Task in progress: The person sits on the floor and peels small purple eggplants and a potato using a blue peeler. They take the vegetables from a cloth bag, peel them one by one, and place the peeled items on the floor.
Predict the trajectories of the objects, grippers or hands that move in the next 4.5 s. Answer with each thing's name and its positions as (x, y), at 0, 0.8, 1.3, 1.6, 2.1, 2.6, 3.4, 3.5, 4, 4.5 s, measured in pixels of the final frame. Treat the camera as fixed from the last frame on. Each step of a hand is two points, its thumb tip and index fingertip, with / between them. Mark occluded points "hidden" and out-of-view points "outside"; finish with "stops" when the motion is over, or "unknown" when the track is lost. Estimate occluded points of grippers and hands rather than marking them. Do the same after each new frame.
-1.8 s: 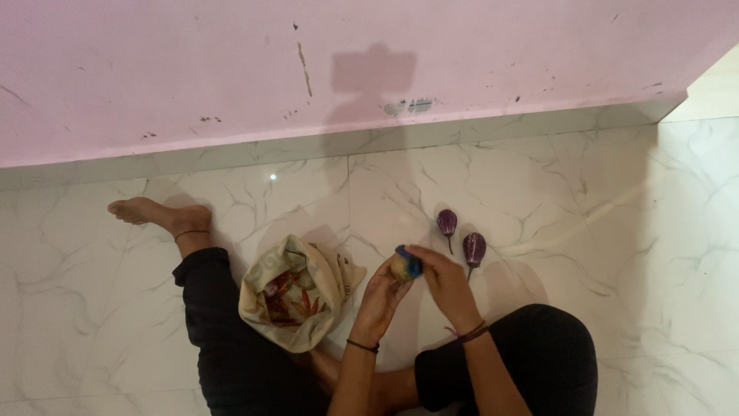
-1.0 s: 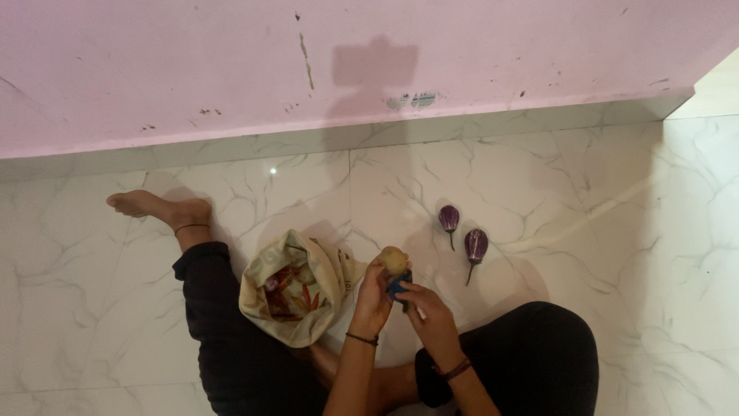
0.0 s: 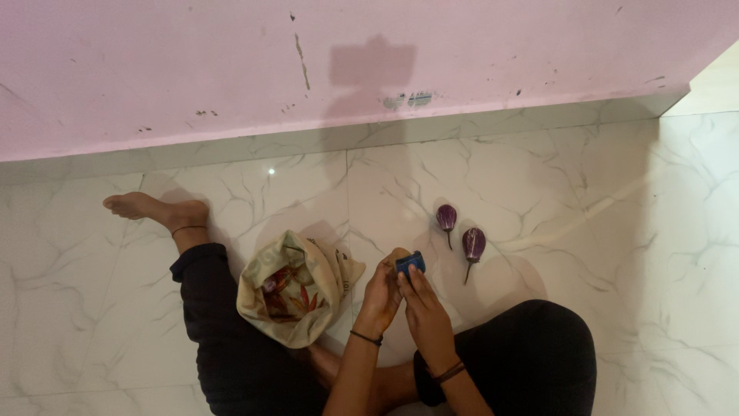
blue peeler: (410, 266) (402, 252) (404, 261) (402, 283) (400, 251) (405, 287) (400, 283) (399, 303) (389, 250) (395, 282)
right hand: (410, 299)/(401, 273) (412, 276)/(404, 243) (415, 298)/(405, 266) (410, 318)/(395, 293) (406, 280)/(396, 251) (416, 312)/(404, 288) (406, 322)/(394, 296) (411, 318)/(402, 295) (400, 278)/(387, 253) (402, 321)/(390, 292)

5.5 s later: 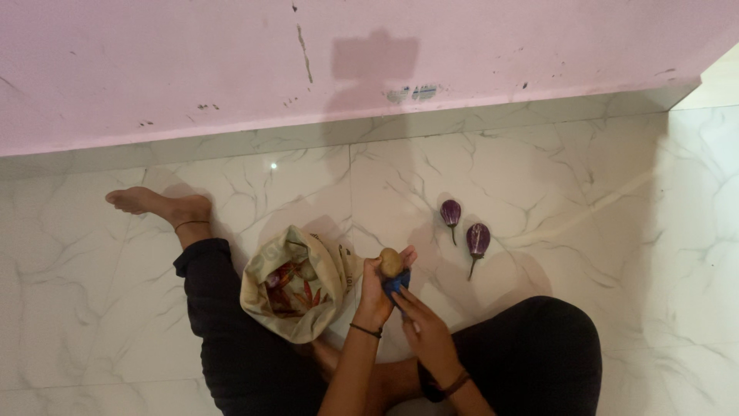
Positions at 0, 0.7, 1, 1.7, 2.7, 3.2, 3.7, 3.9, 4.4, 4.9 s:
blue peeler: (396, 284) (398, 254) (399, 289) (398, 258) (401, 264) (423, 244) (401, 258) (401, 275) (427, 253) (403, 291)
left hand: (378, 257)/(407, 250) (378, 255)/(395, 251) (376, 252)/(390, 250) (376, 253)/(395, 249) (378, 253)/(398, 250) (384, 257)/(400, 250) (383, 257)/(399, 249) (386, 254)/(402, 249) (389, 258)/(403, 250) (382, 252)/(398, 243)
right hand: (406, 319)/(397, 290) (403, 294)/(394, 264) (415, 305)/(404, 281) (406, 299)/(395, 270) (408, 296)/(398, 270) (442, 263)/(429, 242) (410, 295)/(399, 267) (410, 314)/(400, 286) (426, 261)/(428, 248) (404, 304)/(405, 293)

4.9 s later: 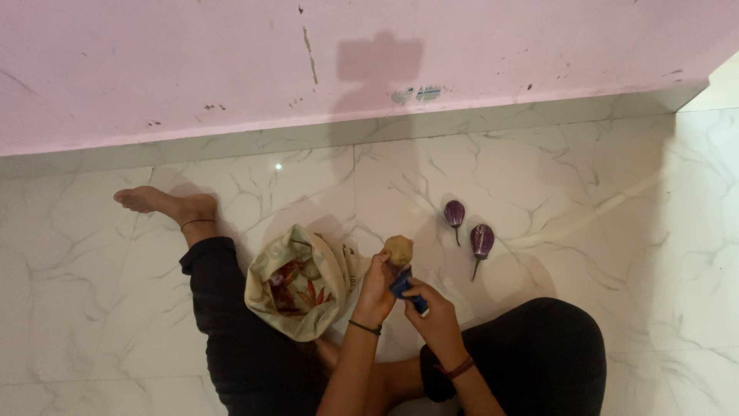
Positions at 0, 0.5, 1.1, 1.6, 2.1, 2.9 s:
potato: (398, 251) (406, 256) (400, 252) (403, 266) (405, 260) (399, 256)
blue peeler: (408, 290) (422, 247) (412, 288) (402, 243) (414, 249) (423, 277)
right hand: (408, 303)/(410, 292) (426, 257)/(426, 236) (423, 298)/(416, 277) (411, 266)/(399, 246) (424, 267)/(413, 241) (432, 288)/(424, 260)

